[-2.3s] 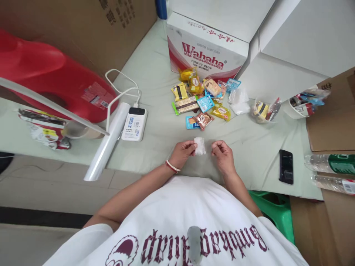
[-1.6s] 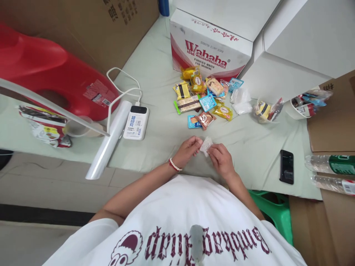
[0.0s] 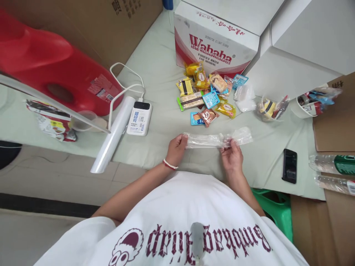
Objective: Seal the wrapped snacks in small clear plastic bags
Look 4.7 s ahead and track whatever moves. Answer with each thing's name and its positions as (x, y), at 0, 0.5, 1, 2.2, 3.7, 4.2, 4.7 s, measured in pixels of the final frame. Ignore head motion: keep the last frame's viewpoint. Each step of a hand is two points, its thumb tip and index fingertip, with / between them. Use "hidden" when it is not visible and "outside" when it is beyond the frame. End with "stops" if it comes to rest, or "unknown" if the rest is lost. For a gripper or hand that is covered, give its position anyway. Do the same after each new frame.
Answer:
clear plastic bag: (216, 139) (220, 137) (215, 137) (199, 140) (197, 139) (204, 134) (203, 136)
left hand: (189, 137)/(185, 147) (209, 126)/(209, 131) (215, 132)/(209, 135) (182, 119)/(182, 124) (176, 123)/(184, 129) (193, 143)/(192, 123) (190, 144)/(191, 144)
right hand: (232, 139)/(228, 141) (229, 135)/(227, 135) (228, 131)/(228, 130) (206, 137)/(207, 139) (225, 134)/(226, 136) (224, 139)/(225, 141) (221, 136)/(219, 126)

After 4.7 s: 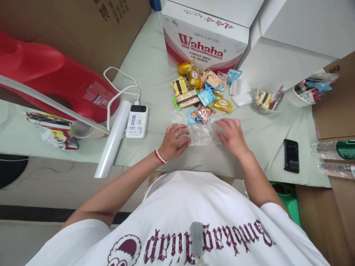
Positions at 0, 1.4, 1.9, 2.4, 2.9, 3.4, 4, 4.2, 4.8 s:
clear plastic bag: (201, 133) (203, 141) (202, 152) (201, 151) (194, 151) (195, 151) (198, 146) (195, 148) (196, 154)
brown snack packet: (204, 114) (222, 109) (204, 127) (204, 121) (190, 159) (190, 156) (194, 158) (194, 158) (199, 156)
light blue snack packet: (206, 97) (213, 101) (212, 112) stops
left hand: (189, 142)/(189, 142) (185, 151)/(189, 151) (185, 162)/(193, 162) (181, 163)/(183, 157) (170, 170)/(173, 165) (162, 176)/(174, 174) (176, 143)/(176, 142) (161, 130)/(162, 124) (194, 158)/(197, 155)
right hand: (219, 132)/(216, 122) (226, 112)/(226, 106) (204, 122)/(198, 127) (200, 125)/(204, 109) (198, 168)/(192, 157) (196, 172)/(190, 159) (215, 163)/(213, 163) (223, 158)/(219, 148) (202, 147)/(197, 147)

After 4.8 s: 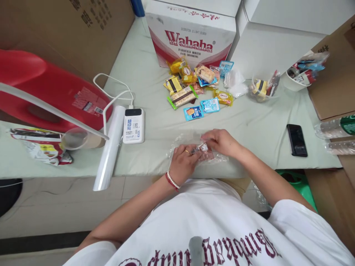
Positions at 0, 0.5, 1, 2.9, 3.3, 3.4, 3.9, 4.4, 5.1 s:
clear plastic bag: (200, 150) (198, 155) (195, 154) (289, 68) (266, 74) (260, 76) (265, 75) stops
brown snack packet: (204, 151) (200, 154) (198, 153) (284, 69) (265, 74) (260, 76) (265, 75) stops
clear plastic bag: hidden hidden hidden hidden hidden hidden (233, 80) (205, 133) (192, 142)
left hand: (199, 155)/(201, 152) (193, 145)/(196, 136) (187, 157)/(188, 158) (181, 154)/(177, 141) (174, 158)/(174, 151) (175, 159)/(174, 151) (171, 161)/(173, 157) (207, 139)/(201, 134) (186, 135)/(190, 138)
right hand: (205, 142)/(199, 143) (207, 162)/(193, 158) (207, 163)/(195, 162) (287, 67)/(290, 66) unknown

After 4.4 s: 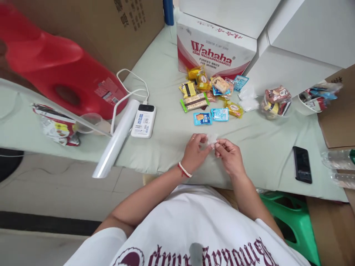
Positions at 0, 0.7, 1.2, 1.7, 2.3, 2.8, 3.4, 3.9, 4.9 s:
clear plastic bag: (211, 140) (197, 147) (207, 146) (207, 146) (200, 147) (196, 143) (199, 147) (202, 146) (209, 152)
left hand: (212, 146)/(208, 140) (194, 139)/(196, 143) (195, 141)/(192, 142) (199, 150)/(199, 150) (194, 145)/(192, 150) (192, 146)/(190, 148) (197, 153)/(195, 154) (194, 145)/(190, 136) (198, 136)/(202, 150)
right hand: (216, 144)/(215, 143) (202, 153)/(202, 147) (214, 146)/(213, 146) (215, 146)/(210, 153) (204, 149)/(202, 150) (207, 147)/(205, 144) (201, 150)/(201, 148) (208, 153)/(207, 154) (220, 146)/(220, 151)

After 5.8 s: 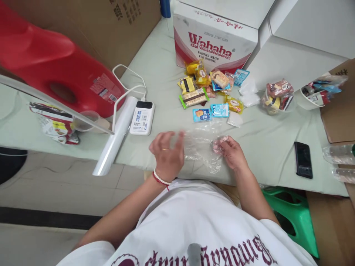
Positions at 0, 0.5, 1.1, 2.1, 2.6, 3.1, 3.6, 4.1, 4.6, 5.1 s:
clear plastic bag: (204, 146) (209, 146) (206, 146) (207, 154) (213, 156) (213, 148) (208, 146) (200, 146) (218, 149) (218, 149)
green-edged wafer packet: (194, 98) (194, 98) (194, 98) (205, 144) (206, 151) (207, 149) (207, 149) (201, 146) (210, 146) (212, 149)
left hand: (185, 146)/(183, 130) (192, 158)/(192, 139) (187, 158)/(187, 141) (183, 163)/(185, 138) (175, 174)/(195, 160) (179, 157)/(181, 159) (185, 142)/(178, 130) (185, 141)/(186, 142) (205, 143)/(208, 148) (206, 147)/(200, 144)
right hand: (219, 140)/(221, 143) (231, 144)/(233, 140) (250, 136)/(254, 136) (210, 153)/(206, 138) (210, 160)/(206, 140) (238, 167)/(232, 167) (207, 130)/(203, 119) (206, 144)/(203, 143) (209, 156)/(202, 149) (232, 144)/(232, 144)

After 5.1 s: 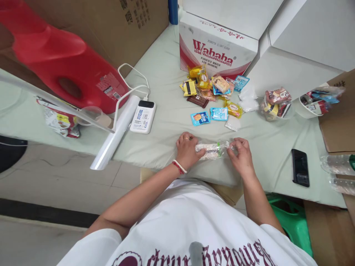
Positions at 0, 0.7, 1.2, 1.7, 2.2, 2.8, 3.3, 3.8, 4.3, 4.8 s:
clear plastic bag: (278, 96) (278, 96) (278, 96) (278, 96) (278, 96) (275, 93) (277, 93) (288, 101) (291, 100) (291, 100)
brown snack packet: (278, 96) (278, 96) (278, 96) (278, 96) (278, 96) (275, 93) (277, 93) (288, 101) (291, 100) (291, 100)
clear plastic bag: (214, 150) (199, 150) (240, 134) (287, 102) (287, 104) (310, 94) stops
green-edged wafer packet: (209, 151) (200, 149) (234, 136) (285, 103) (286, 105) (310, 94) stops
folded clear plastic bag: (233, 124) (233, 124) (233, 124) (233, 124) (233, 124) (233, 124) (233, 124) (233, 124) (233, 124) (217, 136)
clear cup of snacks: (275, 108) (275, 108) (275, 108) (275, 108) (275, 108) (273, 102) (274, 102) (284, 108) (289, 107) (289, 107)
left hand: (203, 149)/(198, 146) (200, 149)/(198, 140) (207, 141)/(205, 141) (185, 147)/(180, 146) (184, 153)/(182, 150) (185, 155)/(185, 154) (185, 156)/(185, 155) (186, 158)/(186, 157) (185, 161)/(185, 155) (201, 147)/(198, 147)
right hand: (229, 148)/(230, 148) (207, 151)/(200, 150) (233, 147)/(233, 136) (298, 100)/(289, 102) (296, 110)/(299, 106) (274, 102)/(273, 101) (266, 105)/(275, 95) (285, 119)/(288, 108) (268, 114)/(264, 112) (219, 144)/(221, 145)

